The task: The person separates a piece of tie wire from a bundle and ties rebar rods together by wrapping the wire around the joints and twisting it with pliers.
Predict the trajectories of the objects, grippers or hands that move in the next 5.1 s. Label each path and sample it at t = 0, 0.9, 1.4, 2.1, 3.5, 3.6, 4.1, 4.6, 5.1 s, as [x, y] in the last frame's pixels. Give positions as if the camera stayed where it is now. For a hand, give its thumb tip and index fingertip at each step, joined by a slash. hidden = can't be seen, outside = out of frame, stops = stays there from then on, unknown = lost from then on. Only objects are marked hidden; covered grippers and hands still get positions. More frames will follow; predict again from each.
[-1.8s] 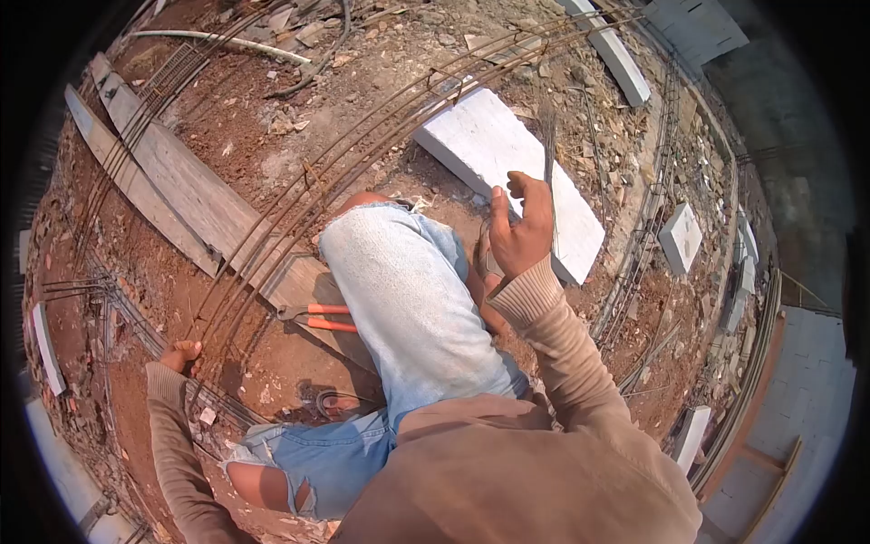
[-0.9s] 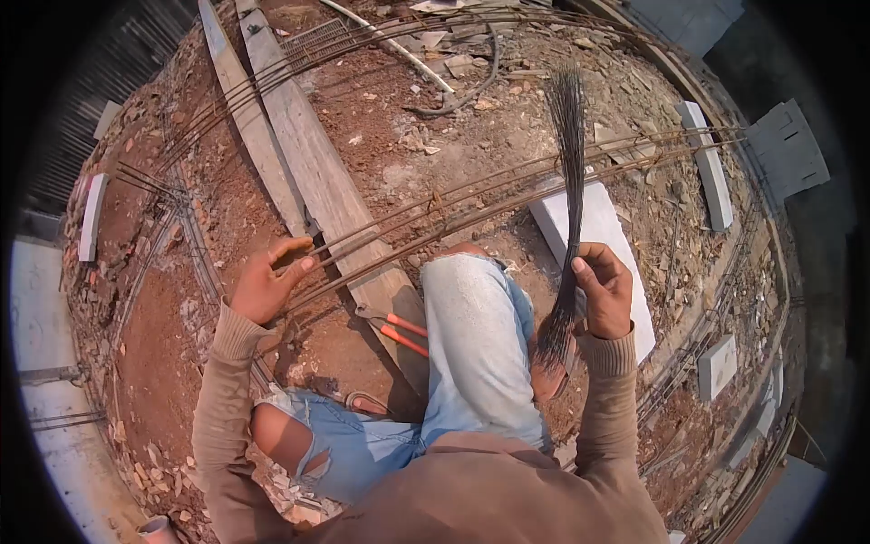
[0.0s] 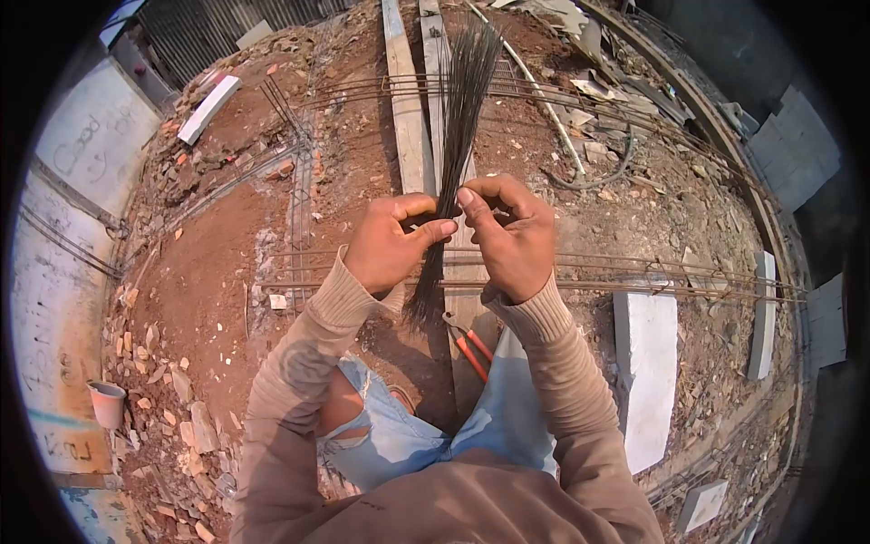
bundle of tie wire: [450, 184] [347, 307] hidden hidden hidden hidden hidden hidden hidden
rusty rebar cage: [565, 275] [565, 275] [565, 275] [565, 275] [541, 269] stops
single piece of tie wire: [464, 194] [541, 193] [324, 291] [323, 290] [409, 327] [400, 329] [374, 292] [377, 288] [378, 281]
left hand: [452, 224]/[436, 227] [339, 349]/[337, 345] [326, 301]/[329, 293] [306, 263]/[320, 261] [380, 271]/[359, 275] [380, 269]/[359, 277] [372, 261]/[357, 273] [380, 258]/[364, 264] [379, 256]/[373, 260]
right hand: [467, 195]/[468, 193] [542, 201]/[542, 201] [344, 309]/[341, 302] [326, 296]/[328, 280] [408, 331]/[410, 335] [392, 332]/[397, 338] [369, 300]/[366, 306] [368, 313]/[372, 317] [371, 303]/[375, 310]

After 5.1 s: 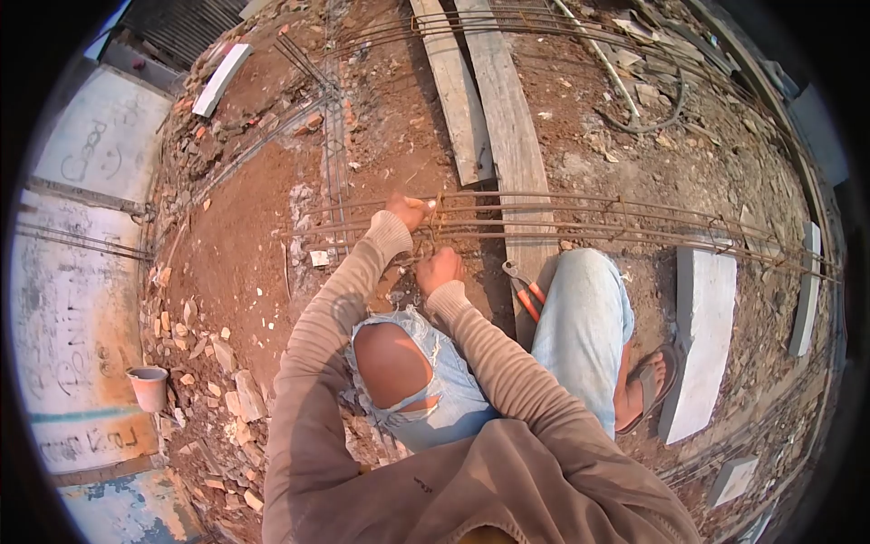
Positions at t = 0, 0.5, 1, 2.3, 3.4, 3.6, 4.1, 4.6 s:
rusty rebar cage: [612, 218] [610, 219] [612, 217] [609, 219] [588, 219] [582, 221] [528, 235] [539, 224]
orange-handled pliers: [523, 288] [523, 288] [523, 288] [523, 288] [518, 291] [520, 298] [477, 227] [437, 175]
single piece of tie wire: [434, 231] [435, 216] [438, 210] [441, 220] [438, 216] [438, 219] [430, 219] [429, 216]
left hand: [432, 203]/[424, 207] [435, 218]/[426, 221] [434, 223]/[427, 223] [436, 217]/[425, 216] [436, 228]/[427, 218] [437, 224]/[430, 220] [429, 227]/[427, 217] [428, 228]/[426, 222]
right hand: [427, 256]/[432, 263] [447, 224]/[453, 220] [459, 211]/[462, 199] [441, 247]/[449, 234] [516, 306]/[540, 281] [525, 323]/[547, 297] [513, 233]/[508, 218] [443, 159]/[426, 153]

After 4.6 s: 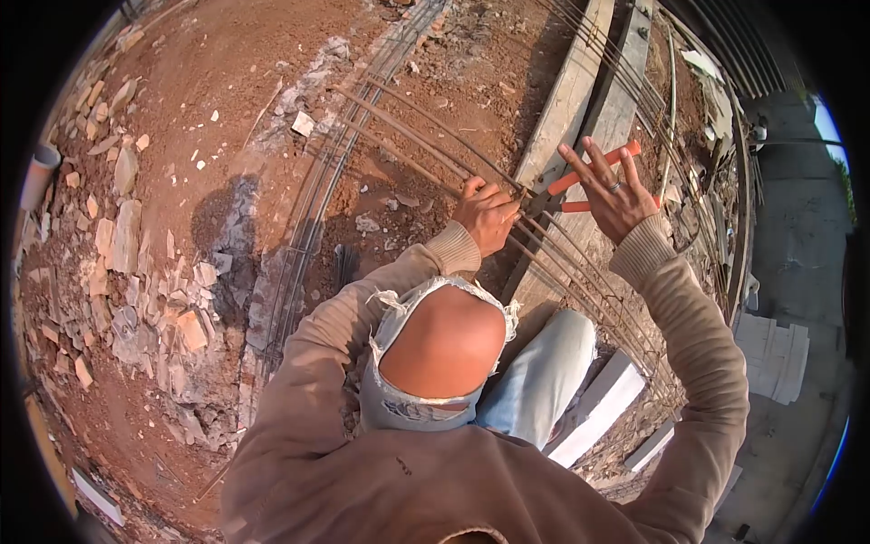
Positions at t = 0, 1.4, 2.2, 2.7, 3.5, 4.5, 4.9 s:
rusty rebar cage: [598, 292] [602, 298] [601, 305] [601, 302] [591, 276] [583, 288] [588, 274]
orange-handled pliers: [571, 190] [576, 233] [567, 242] [560, 235] [543, 262] [543, 232] [537, 253]
right hand: [594, 189]/[583, 167] [605, 273]/[615, 258] [587, 286]/[599, 280] [595, 254]/[602, 257] [559, 299]/[552, 296] [581, 264]/[590, 231] [560, 273]/[557, 291]

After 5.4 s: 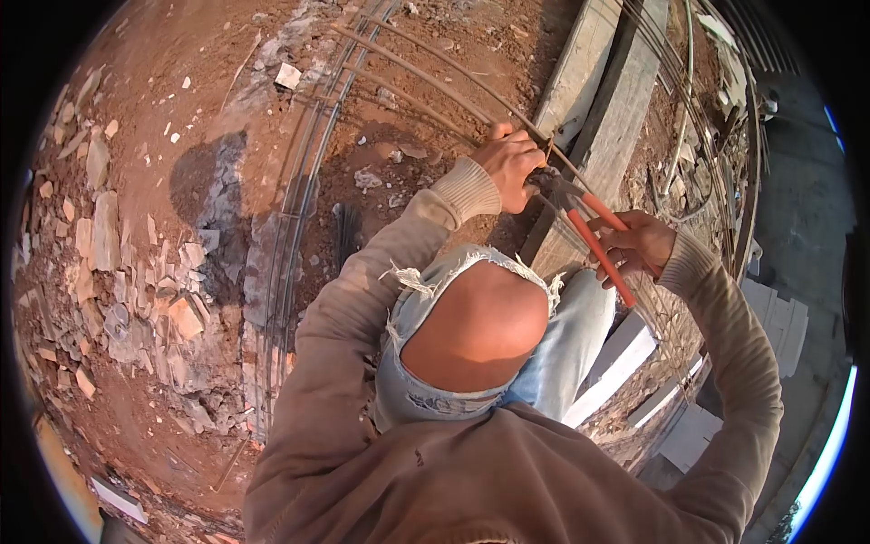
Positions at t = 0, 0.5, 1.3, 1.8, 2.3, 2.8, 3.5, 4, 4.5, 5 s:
rusty rebar cage: [618, 258] [623, 255] [628, 272] [628, 272] [627, 271] [624, 268] [626, 274] [616, 260] [633, 272] [632, 268]
orange-handled pliers: [585, 220] [575, 229] [635, 370] [618, 381] [637, 394] [637, 394] [628, 389] [624, 386] [672, 360] [669, 347]
left hand: [527, 184]/[538, 166] [524, 183]/[540, 167] [363, 232]/[351, 225] [357, 231]/[345, 227] [559, 181]/[552, 156] [617, 280]/[614, 249] [634, 283]/[646, 251] [603, 273]/[629, 232] [614, 272]/[650, 249] [649, 249]/[645, 240]
right hand: [603, 231]/[589, 232] [571, 255]/[589, 278] [621, 376]/[630, 375] [599, 388]/[611, 388] [642, 305]/[657, 297] [637, 281]/[635, 282] [601, 381]/[613, 393] [604, 383]/[606, 390] [660, 345]/[654, 335] [657, 333]/[650, 328]

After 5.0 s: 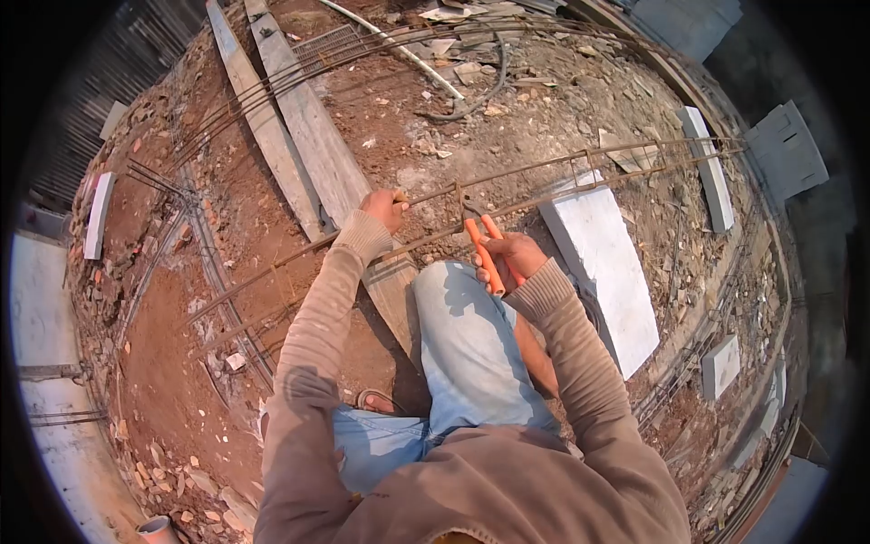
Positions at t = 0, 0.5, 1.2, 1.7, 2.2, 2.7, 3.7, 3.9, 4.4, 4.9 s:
rusty rebar cage: [455, 208] [454, 207] [441, 204] [437, 203] [435, 205] [436, 206] [438, 212] [440, 206] [445, 211] [448, 207]
orange-handled pliers: [487, 245] [514, 228] [485, 229] [478, 230] [488, 227] [490, 244] [528, 275] stops
left hand: [408, 204]/[402, 203] [409, 209]/[398, 206] [396, 205]/[384, 204] [390, 205]/[378, 205] [390, 205]/[373, 203] [387, 207]/[370, 206] [449, 213]/[436, 221] [440, 211]/[434, 221] [447, 212]/[421, 224] [450, 208]/[429, 223]
right hand: [485, 239]/[479, 244] [511, 222]/[505, 223] [474, 224]/[470, 231] [463, 223]/[464, 233] [475, 221]/[473, 233] [477, 251]/[477, 252] [527, 179]/[521, 190] [533, 170]/[533, 188] [516, 194]/[515, 204] [451, 242]/[474, 237]

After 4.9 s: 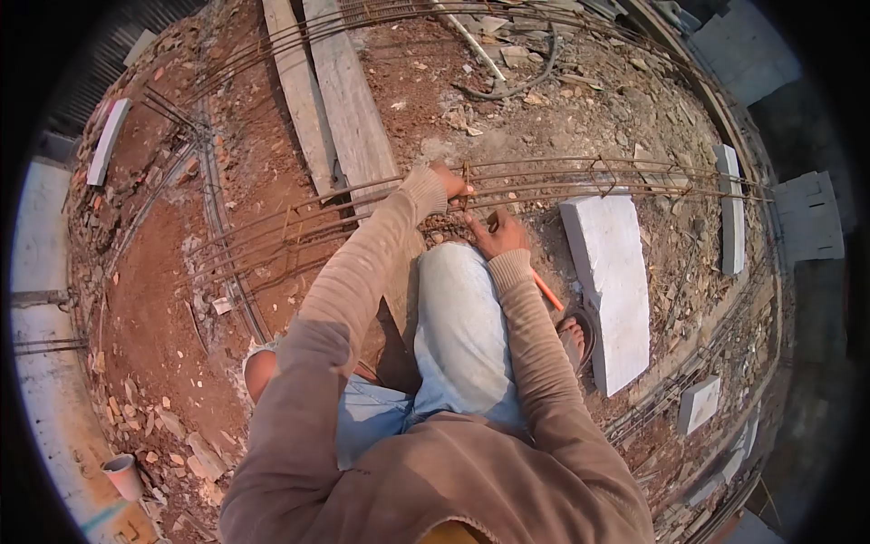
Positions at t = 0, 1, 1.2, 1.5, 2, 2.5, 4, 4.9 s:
rusty rebar cage: [469, 188] [470, 182] [473, 184] [474, 191] [471, 198] [477, 199] [493, 180] [522, 151]
orange-handled pliers: [545, 287] [538, 280] [558, 268] [557, 245] [500, 225] [551, 291] [502, 283] [493, 184]
left hand: [473, 190]/[447, 200] [473, 197]/[447, 201] [467, 200]/[451, 204] [449, 194]/[447, 193] [440, 194]/[431, 194] [459, 204]/[452, 191] [400, 212]/[392, 209] [407, 188]/[395, 189]
right hand: [468, 226]/[491, 224] [519, 298]/[525, 280] [533, 295]/[540, 280] [540, 246]/[535, 239] [486, 217]/[477, 220] [537, 319]/[537, 290] [481, 288]/[498, 241] [452, 200]/[475, 193]

